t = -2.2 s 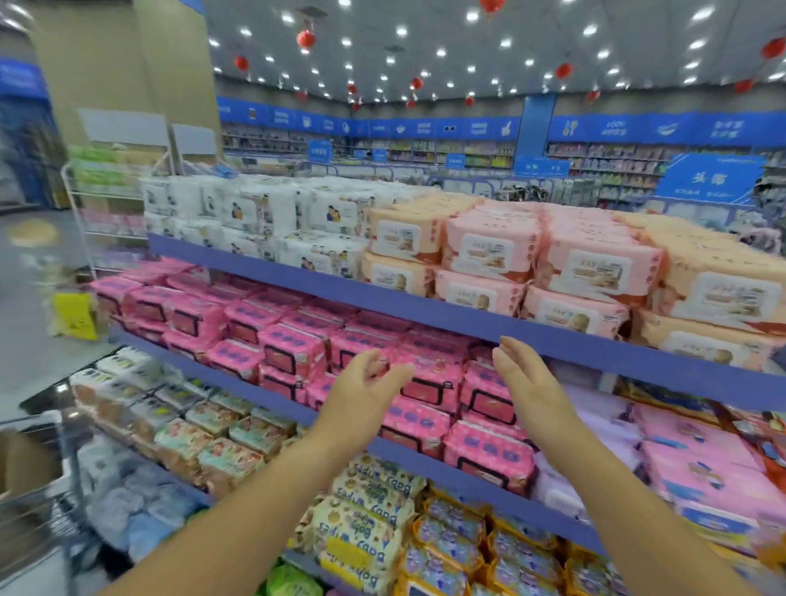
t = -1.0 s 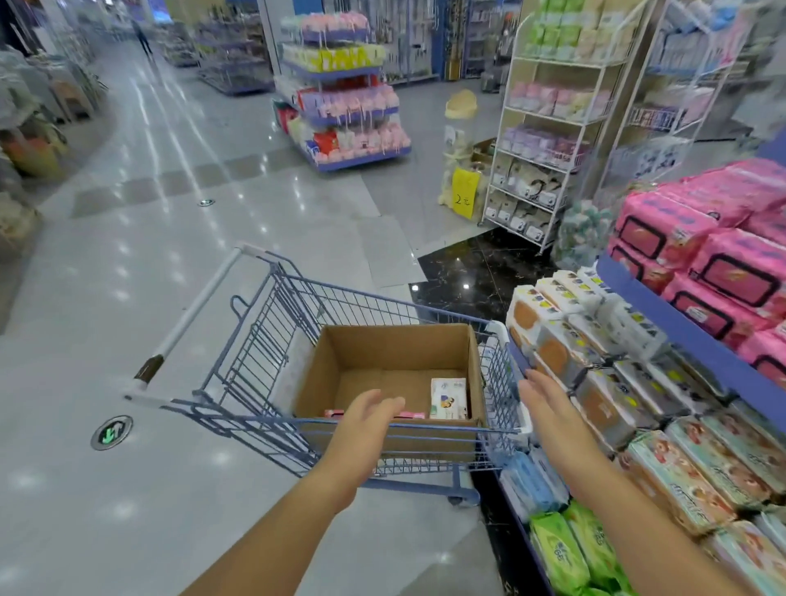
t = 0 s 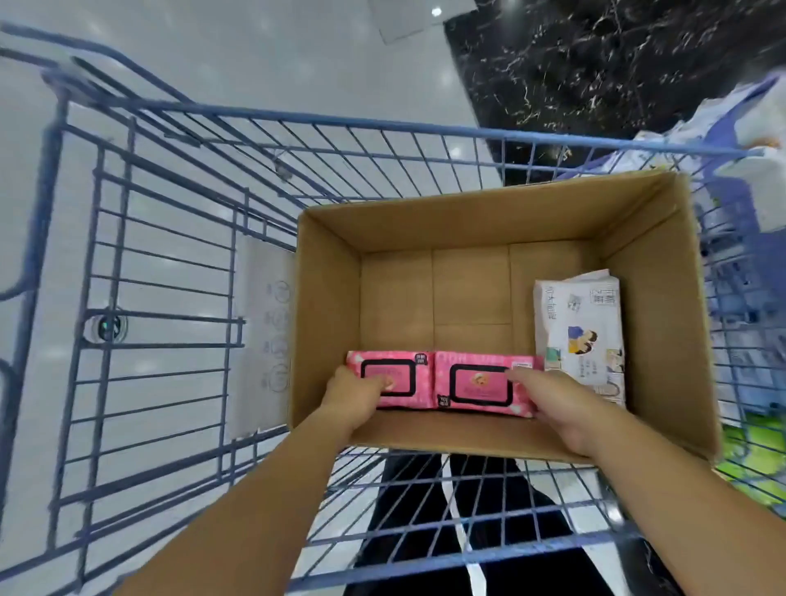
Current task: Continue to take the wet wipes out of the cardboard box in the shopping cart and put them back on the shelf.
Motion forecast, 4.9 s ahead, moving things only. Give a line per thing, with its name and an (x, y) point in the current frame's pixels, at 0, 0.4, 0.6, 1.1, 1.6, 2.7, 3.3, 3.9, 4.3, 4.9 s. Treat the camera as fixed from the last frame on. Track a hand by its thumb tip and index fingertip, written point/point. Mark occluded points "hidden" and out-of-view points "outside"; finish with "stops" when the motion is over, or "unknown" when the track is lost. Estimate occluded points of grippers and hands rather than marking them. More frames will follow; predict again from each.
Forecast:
pink wet wipes pack: (391, 379) (391, 377) (393, 374) (411, 373) (412, 371) hidden hidden hidden hidden hidden
pink wet wipes pack: (485, 383) (484, 386) (484, 380) (492, 378) (503, 371) hidden hidden hidden hidden hidden
left hand: (393, 381)/(374, 381) (402, 368)/(363, 380) (403, 360)/(367, 379) (409, 379)/(390, 381) (417, 377)/(405, 371) unknown
right hand: (499, 370)/(499, 383) (485, 378)/(511, 386) (476, 372)/(505, 380) (482, 382)/(524, 373) (497, 364)/(526, 357) unknown

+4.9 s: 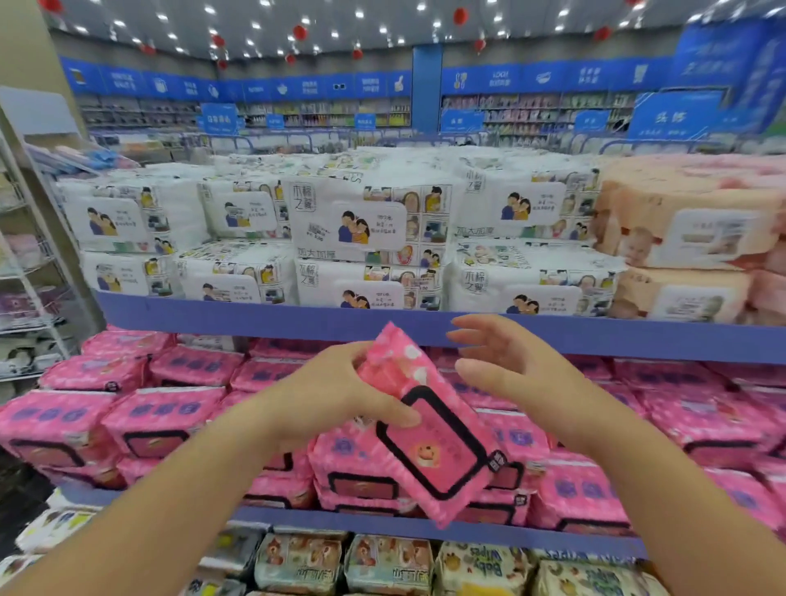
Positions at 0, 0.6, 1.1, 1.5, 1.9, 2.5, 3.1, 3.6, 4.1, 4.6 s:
pink wet wipes pack: (430, 426) (701, 409) (707, 424) (694, 433) (647, 449) (672, 470) (669, 537) hidden hidden hidden
left hand: (417, 425)/(421, 374) (637, 434)/(572, 368) (650, 457)/(603, 400) (644, 457)/(589, 385) (603, 479)/(556, 401) (603, 470)/(565, 423) outside outside outside outside
right hand: (455, 367)/(447, 322) (745, 382)/(696, 377) (731, 470)/(712, 425) (702, 484)/(688, 437) (658, 491)/(648, 440) (688, 488)/(686, 457) outside/(517, 591) outside outside outside

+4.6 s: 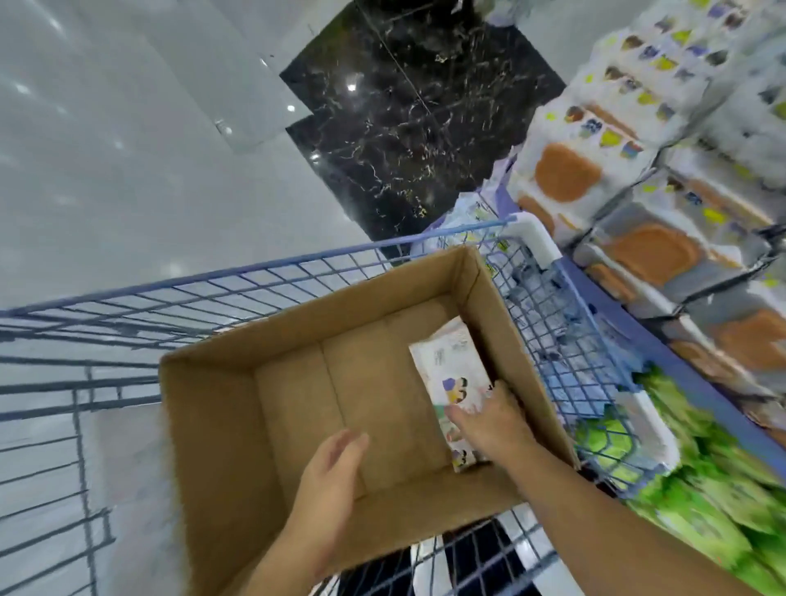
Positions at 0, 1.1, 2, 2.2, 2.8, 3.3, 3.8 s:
white wet wipes pack with family picture: (456, 391) (417, 416) hidden hidden hidden hidden hidden
left hand: (365, 432)/(355, 424) (391, 384)/(400, 372) unknown
right hand: (445, 408)/(481, 398) (462, 491)/(497, 357) unknown

